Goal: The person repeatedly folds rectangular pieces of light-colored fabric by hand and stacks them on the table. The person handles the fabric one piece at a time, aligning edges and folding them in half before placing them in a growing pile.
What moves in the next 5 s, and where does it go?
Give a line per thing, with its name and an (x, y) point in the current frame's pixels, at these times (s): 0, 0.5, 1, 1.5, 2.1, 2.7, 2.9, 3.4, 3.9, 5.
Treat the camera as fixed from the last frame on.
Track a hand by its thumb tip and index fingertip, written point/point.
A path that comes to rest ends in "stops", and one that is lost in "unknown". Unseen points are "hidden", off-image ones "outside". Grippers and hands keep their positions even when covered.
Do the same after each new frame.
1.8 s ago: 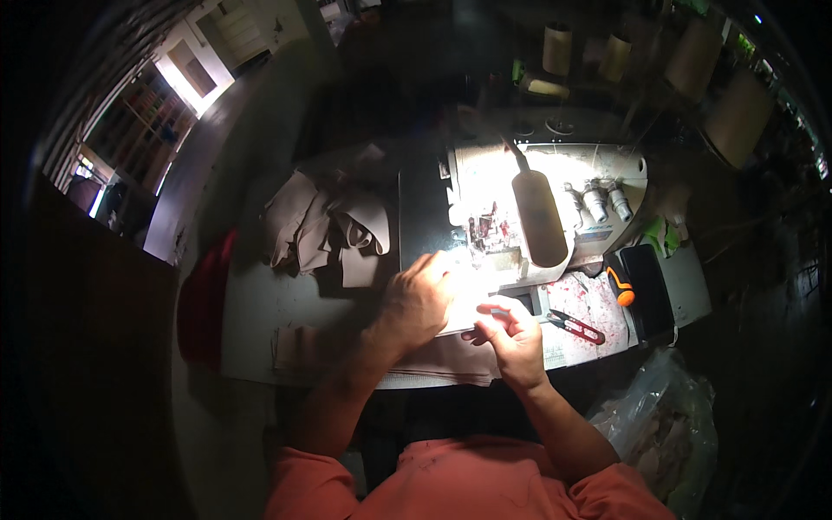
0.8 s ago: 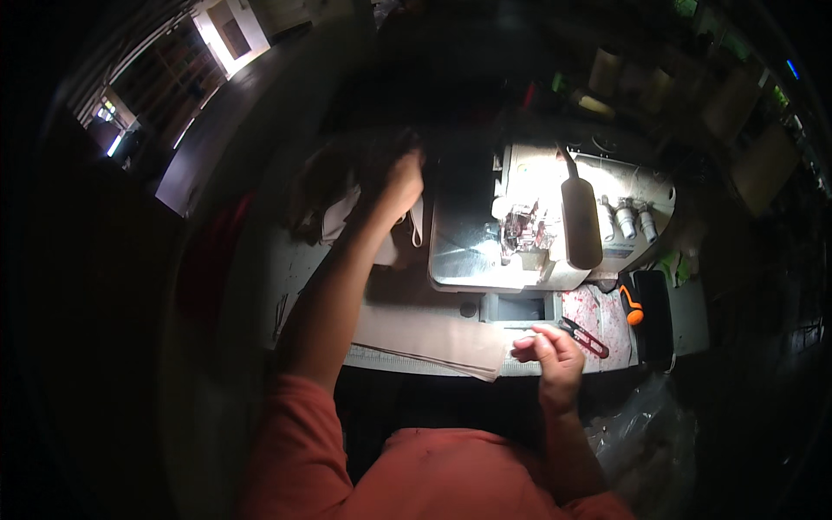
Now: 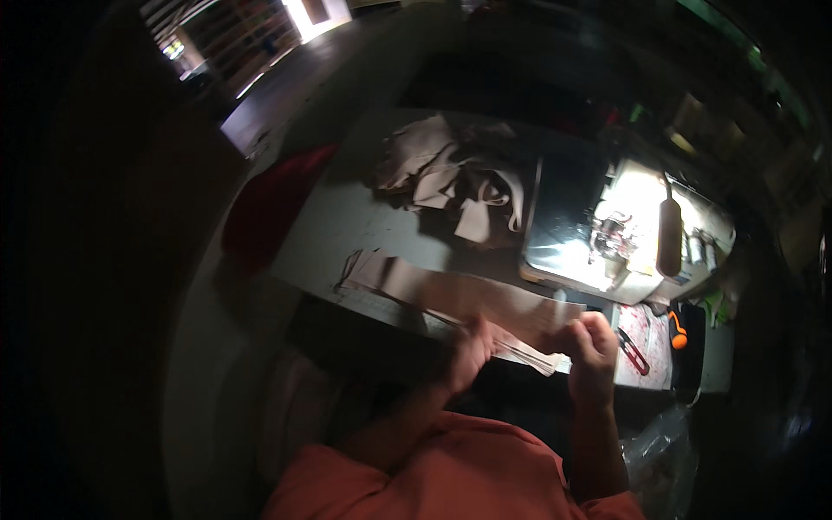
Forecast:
beige fabric strip: (481, 302) (551, 321) (557, 331) (558, 313) (566, 277) (542, 253) (525, 214) (521, 189) stops
beige fabric strip: hidden (494, 310) (494, 310) (494, 310) (494, 310) (494, 310) (494, 310) (494, 310) (461, 299) (568, 328)
left hand: (475, 319)/(494, 337) (538, 335)/(555, 291) (566, 309)/(563, 311) (572, 284)/(566, 284) (571, 267)/(578, 253) (547, 240)/(556, 228) (553, 171)/(561, 158) (542, 347)/(542, 341) (516, 344)/(514, 338) (557, 372)/(558, 309)
right hand: (573, 324)/(569, 328) (581, 321)/(560, 316) (573, 342)/(574, 328) (578, 320)/(579, 317) (580, 298)/(576, 285) (589, 328)/(583, 317) (587, 339)/(579, 330) (603, 359)/(596, 350) (562, 322)/(560, 328) (562, 335)/(553, 327)

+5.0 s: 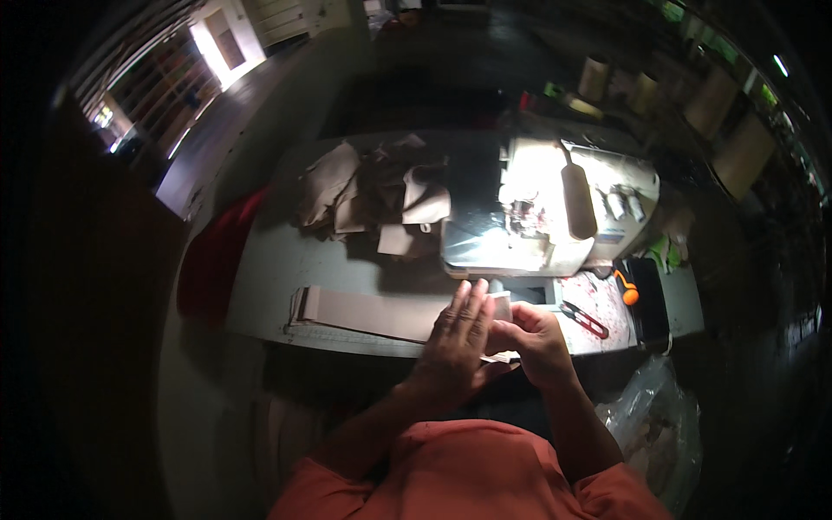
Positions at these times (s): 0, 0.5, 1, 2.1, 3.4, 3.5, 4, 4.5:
beige fabric strip: (497, 316) (498, 327) (500, 273) (457, 211) (418, 193) stops
beige fabric strip: (390, 315) (390, 315) (390, 315) (390, 315) (392, 316) (387, 312) (490, 327) (508, 322)
left hand: (505, 360)/(487, 299) (491, 316)/(484, 318) (504, 259)/(501, 250) (477, 183)/(485, 171) (303, 297)/(315, 279) (286, 285)/(295, 268) (502, 355)/(487, 293) (502, 300)/(492, 299)
right hand: (497, 324)/(488, 318) (501, 343)/(498, 340) (511, 289)/(503, 286) (539, 320)/(535, 303) (523, 313)/(516, 314) (536, 319)/(525, 318) (499, 333)/(490, 331) (510, 330)/(506, 323)

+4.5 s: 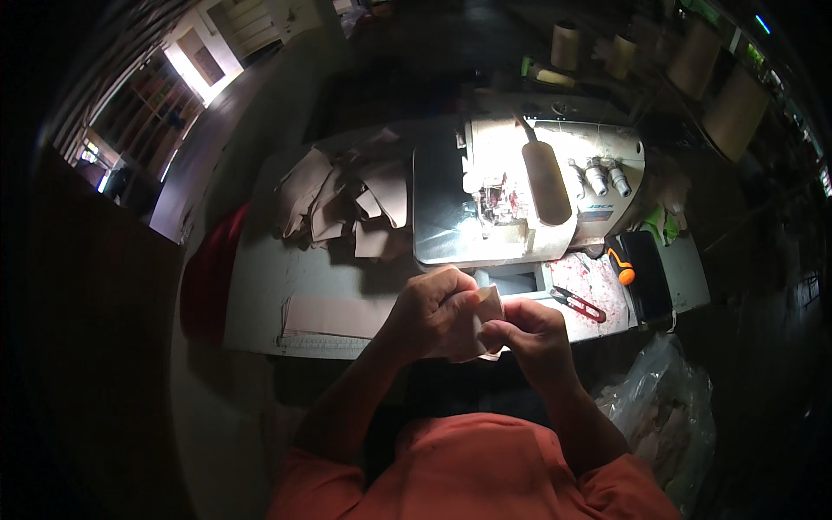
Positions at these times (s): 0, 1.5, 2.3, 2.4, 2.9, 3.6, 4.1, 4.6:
beige fabric strip: (478, 322) (440, 216) (380, 188) stops
beige fabric strip: (358, 318) (358, 318) (358, 318) (358, 318) (387, 318) (464, 330) (473, 338) (476, 276)
left hand: (476, 297)/(467, 296) (454, 175)/(463, 159) (486, 336)/(480, 331) (487, 331)/(482, 327) (466, 351)/(466, 348) (465, 345)/(464, 302) (471, 313)/(468, 312) (487, 256)/(473, 248)
right hand: (489, 327)/(486, 319) (527, 306)/(517, 300) outside (611, 487)/(583, 453) (486, 300)/(483, 308) (488, 316)/(471, 315) (484, 339)/(477, 335) (491, 292)/(489, 281)

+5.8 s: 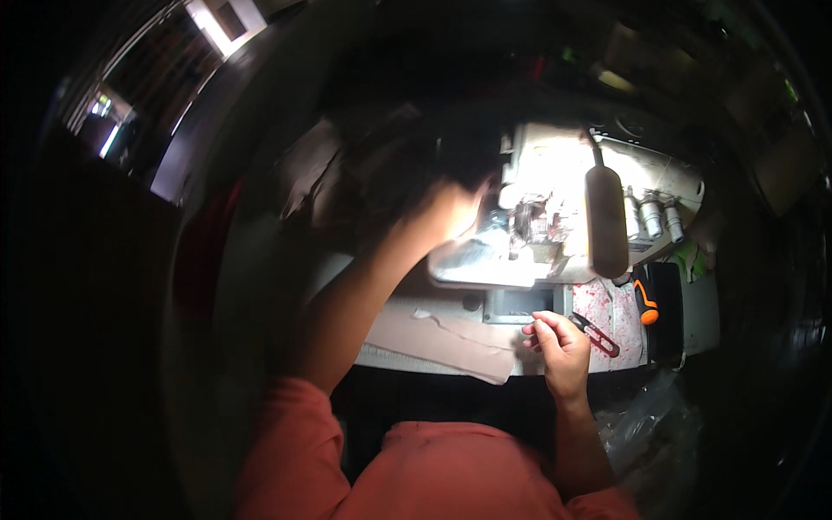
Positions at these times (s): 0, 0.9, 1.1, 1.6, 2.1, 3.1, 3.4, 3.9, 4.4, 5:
beige fabric strip: (462, 226) (397, 185) stops
beige fabric strip: (416, 337) (416, 337) (416, 337) (416, 337) (416, 337) (374, 331) (480, 355) (468, 380) (470, 373) (488, 280)
small pale fabric scrap: (422, 315) (682, 308) hidden hidden hidden hidden hidden hidden hidden hidden
left hand: (479, 198)/(482, 178) (379, 299)/(377, 295) (427, 338)/(425, 335) (505, 356)/(509, 336) (493, 352)/(487, 352) (237, 291)/(248, 261) (468, 367)/(475, 325) (486, 359)/(489, 339) (474, 342)/(469, 335) (487, 260)/(493, 250)
right hand: (538, 325)/(532, 319) (703, 297)/(705, 295) (692, 339)/(697, 317) (719, 311)/(713, 306) (556, 358)/(551, 355) (521, 345)/(520, 341) (505, 345)/(484, 338) (492, 374)/(492, 366) (497, 380)/(495, 369) (505, 310)/(501, 293)

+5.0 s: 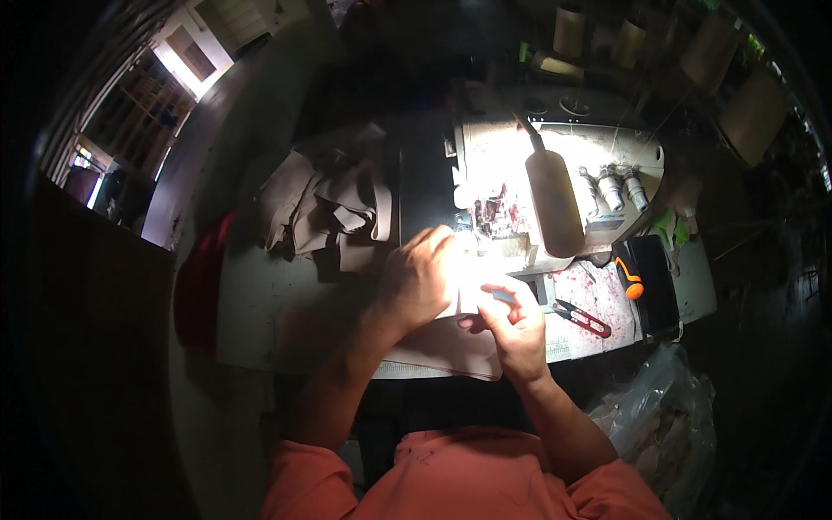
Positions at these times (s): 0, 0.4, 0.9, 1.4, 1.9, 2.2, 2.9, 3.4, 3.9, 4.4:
beige fabric strip: (464, 279) (463, 272) (431, 233) (364, 202) stops
beige fabric strip: (416, 348) (416, 348) (416, 348) (416, 348) (416, 348) (372, 334) (372, 348) (462, 364) (452, 366) (467, 292)
left hand: (460, 261)/(464, 251) (461, 270)/(466, 258) (441, 191)/(451, 167) (407, 272)/(404, 257) (481, 346)/(474, 343) (478, 341)/(473, 339) (271, 318)/(280, 287) (469, 343)/(465, 299) (457, 330)/(450, 325) (457, 280)/(462, 267)
right hand: (484, 306)/(479, 291) (485, 290)/(475, 276) (522, 321)/(513, 311) (532, 316)/(523, 309) (522, 336)/(518, 336) (515, 334)/(514, 332) (495, 327)/(489, 334) (480, 362)/(474, 351) (483, 369)/(477, 357) (487, 314)/(483, 299)

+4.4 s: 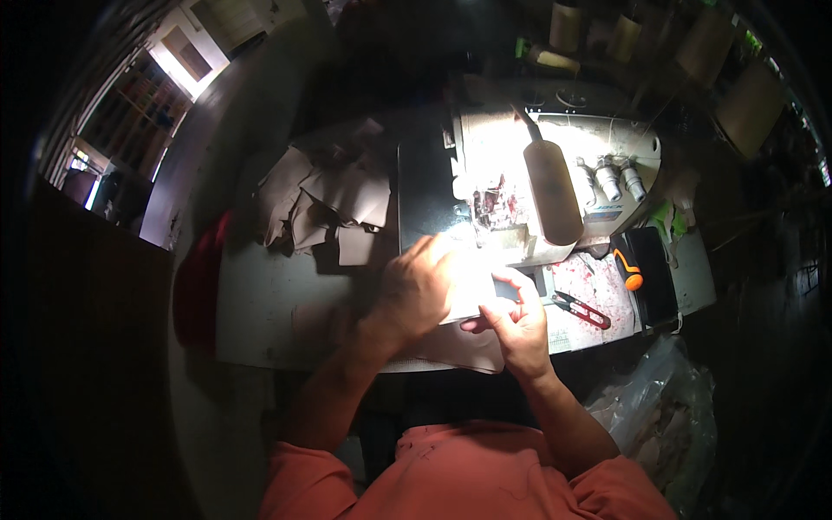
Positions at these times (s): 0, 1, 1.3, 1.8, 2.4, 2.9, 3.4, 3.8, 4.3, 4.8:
beige fabric strip: (465, 283) (413, 218) (370, 197) stops
beige fabric strip: (435, 347) (435, 347) (401, 337) (381, 325) (356, 345) (347, 343) (462, 357) (459, 385) (450, 373) (465, 286)
beige fabric strip: (304, 328) (304, 328) (304, 328) (374, 336) (342, 359) (342, 359) (342, 359) (342, 359) (342, 359) hidden
left hand: (456, 271)/(460, 259) (419, 175)/(435, 152) (254, 171)/(240, 155) (284, 311)/(280, 308) (469, 346)/(462, 336) (238, 324)/(249, 298) (497, 383)/(466, 315) (467, 344)/(461, 334) (452, 329)/(449, 305) (465, 257)/(467, 247)
right hand: (486, 305)/(482, 291) (516, 327)/(518, 316) (505, 329)/(514, 327) (516, 322)/(522, 318) (490, 325)/(497, 318) (513, 316)/(505, 319) (481, 343)/(468, 342) (476, 366)/(475, 362) (471, 370)/(470, 364) (477, 298)/(472, 295)

